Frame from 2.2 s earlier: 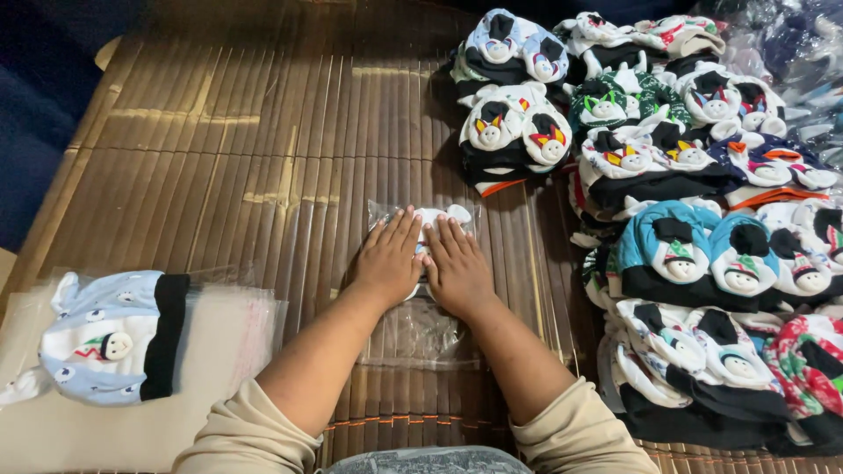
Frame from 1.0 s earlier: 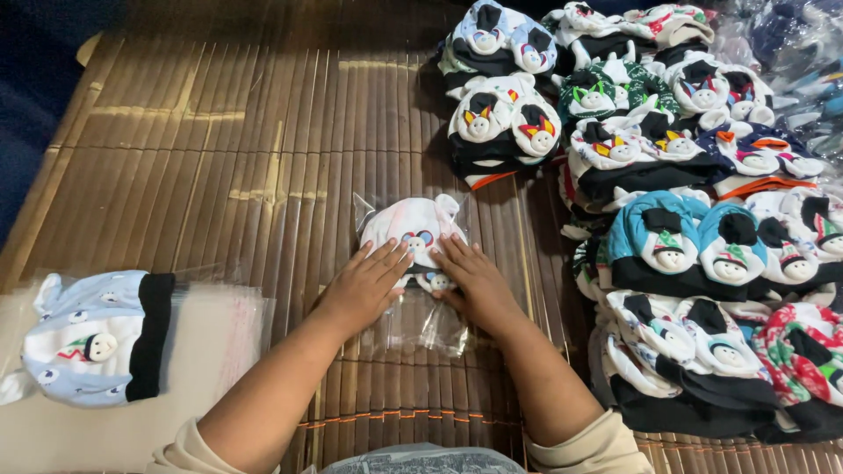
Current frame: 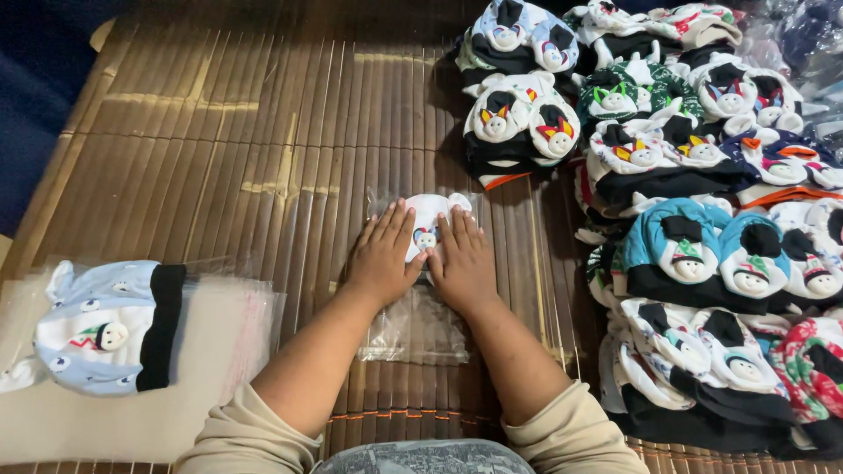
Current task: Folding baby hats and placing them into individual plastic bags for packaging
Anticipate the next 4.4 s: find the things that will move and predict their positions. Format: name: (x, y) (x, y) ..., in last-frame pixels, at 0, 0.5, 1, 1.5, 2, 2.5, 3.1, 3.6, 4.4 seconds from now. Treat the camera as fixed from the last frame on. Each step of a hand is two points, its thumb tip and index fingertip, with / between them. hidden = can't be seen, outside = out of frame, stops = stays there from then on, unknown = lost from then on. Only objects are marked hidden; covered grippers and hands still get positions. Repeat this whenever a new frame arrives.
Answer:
left hand: (425, 254)/(414, 209) (413, 247)/(406, 207) (364, 297)/(357, 300) (359, 298)/(357, 297) (360, 298)/(360, 297) (366, 300)/(367, 295) (358, 287)/(366, 285) (364, 284)/(363, 282) (360, 294)/(362, 289)
right hand: (429, 253)/(442, 216) (444, 253)/(467, 210) (486, 297)/(487, 292) (487, 297)/(489, 296) (487, 307)/(489, 305) (485, 303)/(486, 303) (496, 294)/(494, 293) (499, 296)/(501, 292) (482, 299)/(486, 301)

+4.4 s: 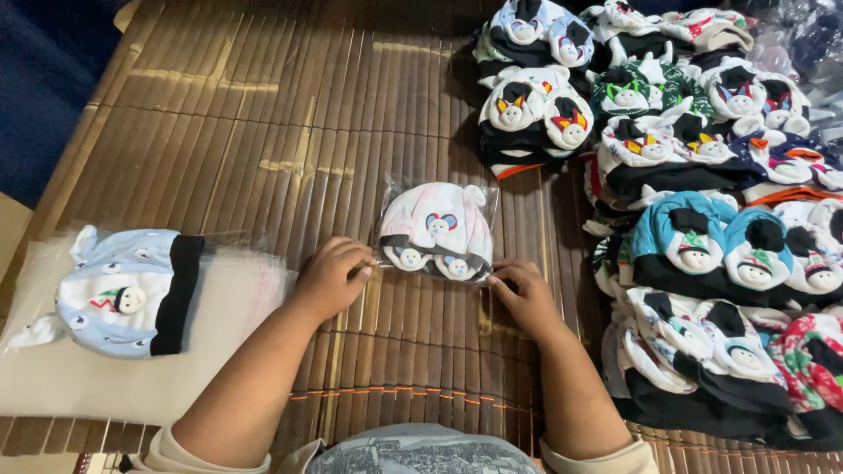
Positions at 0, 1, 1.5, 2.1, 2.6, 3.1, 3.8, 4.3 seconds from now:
pink and white baby hat set in clear plastic bag: (436, 233) (437, 241) (436, 250) (437, 252) (437, 254) (436, 256) (440, 252) (439, 250)
left hand: (369, 270)/(370, 265) (372, 265)/(364, 266) (373, 255)/(370, 264) (377, 254)/(373, 255) (381, 226)/(375, 234) (378, 212)/(374, 217) (441, 241)/(441, 203) (440, 242)/(438, 208)
right hand: (489, 281)/(493, 283) (491, 292)/(498, 293) (495, 265)/(501, 268) (496, 262)/(501, 265) (498, 245)/(504, 252) (494, 239)/(503, 245) (445, 247)/(451, 213) (443, 248)/(447, 216)

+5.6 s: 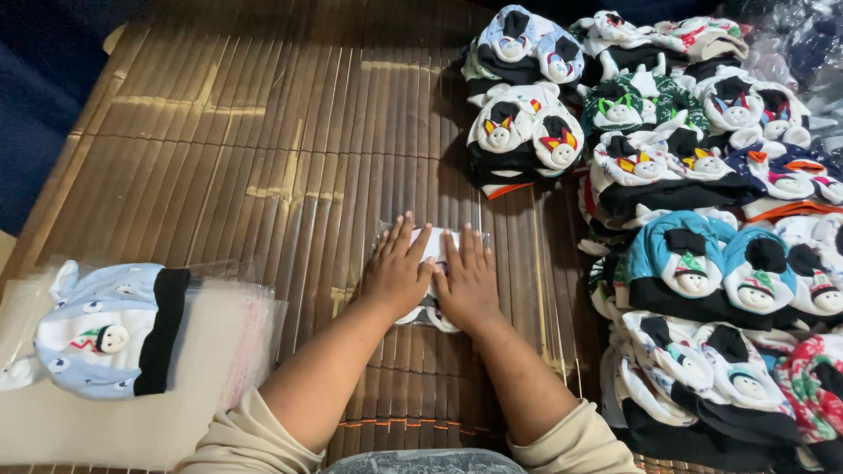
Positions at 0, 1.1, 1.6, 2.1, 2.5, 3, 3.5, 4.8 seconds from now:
pink and white baby hat set in clear plastic bag: (432, 274) (423, 284) (410, 298) (364, 223) (218, 175) (195, 182) (192, 179) (201, 175)
left hand: (430, 263)/(425, 224) (354, 271)/(349, 278) (383, 276)/(373, 280) (331, 209)/(322, 186) (174, 164)/(163, 135) (199, 164)/(160, 146) (248, 183)/(214, 153) (489, 131)/(475, 140)
right hand: (435, 269)/(447, 235) (417, 343)/(421, 278) (419, 351)/(415, 305) (419, 352)/(431, 294) (418, 356)/(429, 300) (420, 354)/(431, 300) (419, 353)/(433, 299) (565, 132)/(590, 137)

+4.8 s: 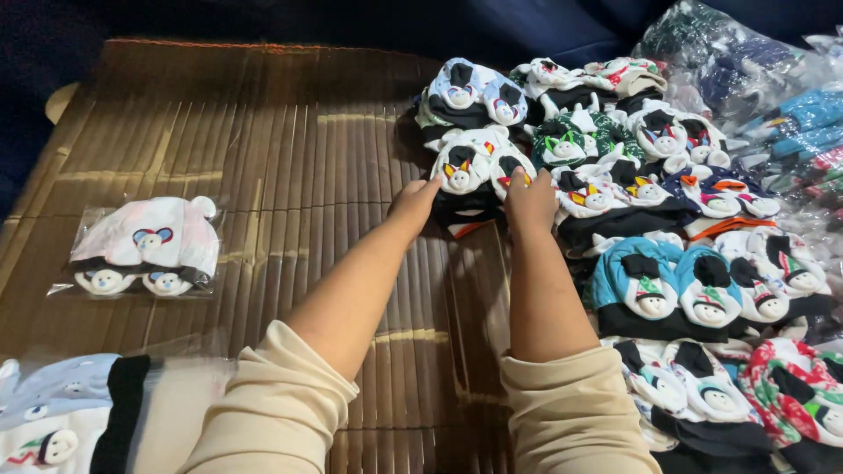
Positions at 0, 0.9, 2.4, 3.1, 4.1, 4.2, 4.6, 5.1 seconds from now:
white baby hat with ears and black brim: (483, 165) (441, 172) (401, 345) (401, 345) (401, 345) (401, 345) (404, 343) (411, 341)
white baby bootie with animal face: (460, 169) (420, 186) (305, 334) (305, 344) stops
white baby bootie with animal face: (514, 174) (464, 200) (467, 348) (479, 333) (480, 334) (480, 334) (482, 330) (466, 343)
left hand: (443, 175)/(431, 183) (412, 188)/(399, 171) (307, 342)/(304, 308) (335, 368)/(327, 330) (392, 381)/(408, 347) (392, 381)/(407, 347) (398, 376)/(403, 347) (410, 339)/(415, 326)
right hand: (515, 169)/(540, 171) (468, 199)/(485, 188) (480, 353)/(480, 318) (473, 362)/(469, 323) (474, 360)/(479, 329) (474, 360)/(478, 331) (483, 353)/(481, 330) (475, 359)/(480, 335)

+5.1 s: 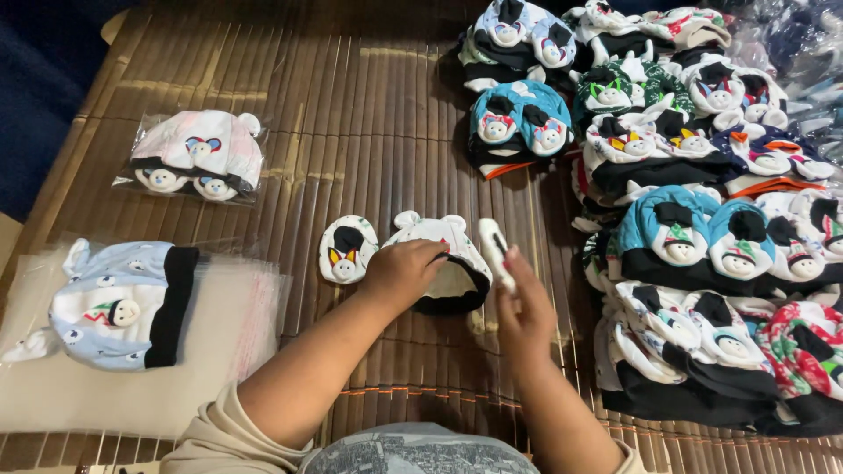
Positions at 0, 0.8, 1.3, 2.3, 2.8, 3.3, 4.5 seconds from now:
white baby bootie with animal face: (348, 249) (348, 249) (348, 249) (348, 249) (348, 249) (346, 244) (438, 272)
white baby bootie with animal face: (498, 257) (475, 286) (463, 301) (441, 291) stops
left hand: (440, 261)/(445, 249) (455, 261)/(463, 249) (443, 287)/(452, 275) (423, 288)/(420, 284) (423, 286)/(421, 279) (418, 285)/(423, 257) (421, 266)/(414, 259)
right hand: (502, 280)/(510, 257) (456, 303)/(451, 290) (474, 320)/(470, 297) (478, 301)/(476, 293) (477, 297)/(481, 286) (350, 287)/(337, 249) (440, 305)/(439, 269)

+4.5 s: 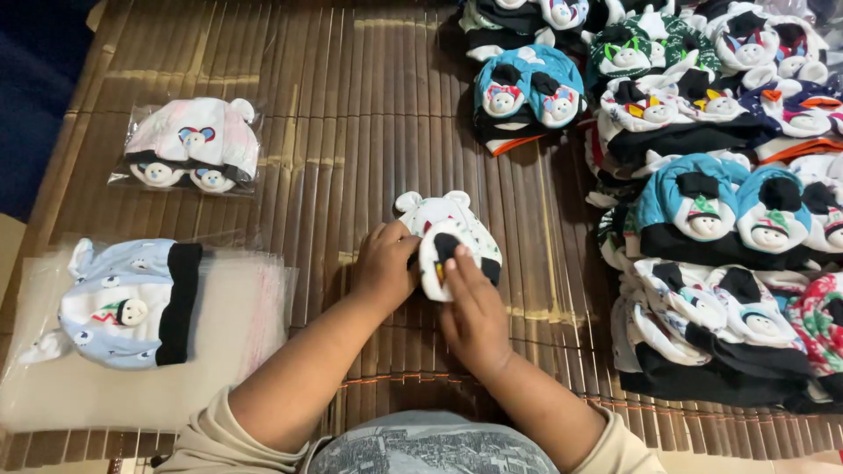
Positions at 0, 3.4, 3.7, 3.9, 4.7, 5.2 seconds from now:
white baby hat with ears and black brim: (448, 242) (419, 244) (437, 239) (428, 239) (431, 239) (424, 234)
white baby bootie with animal face: (447, 261) hidden hidden hidden hidden (412, 274)
left hand: (431, 254)/(424, 248) (438, 275)/(439, 255) (433, 265)/(419, 215) (427, 263)/(416, 214) (427, 255)/(412, 205) (393, 277)/(366, 237)

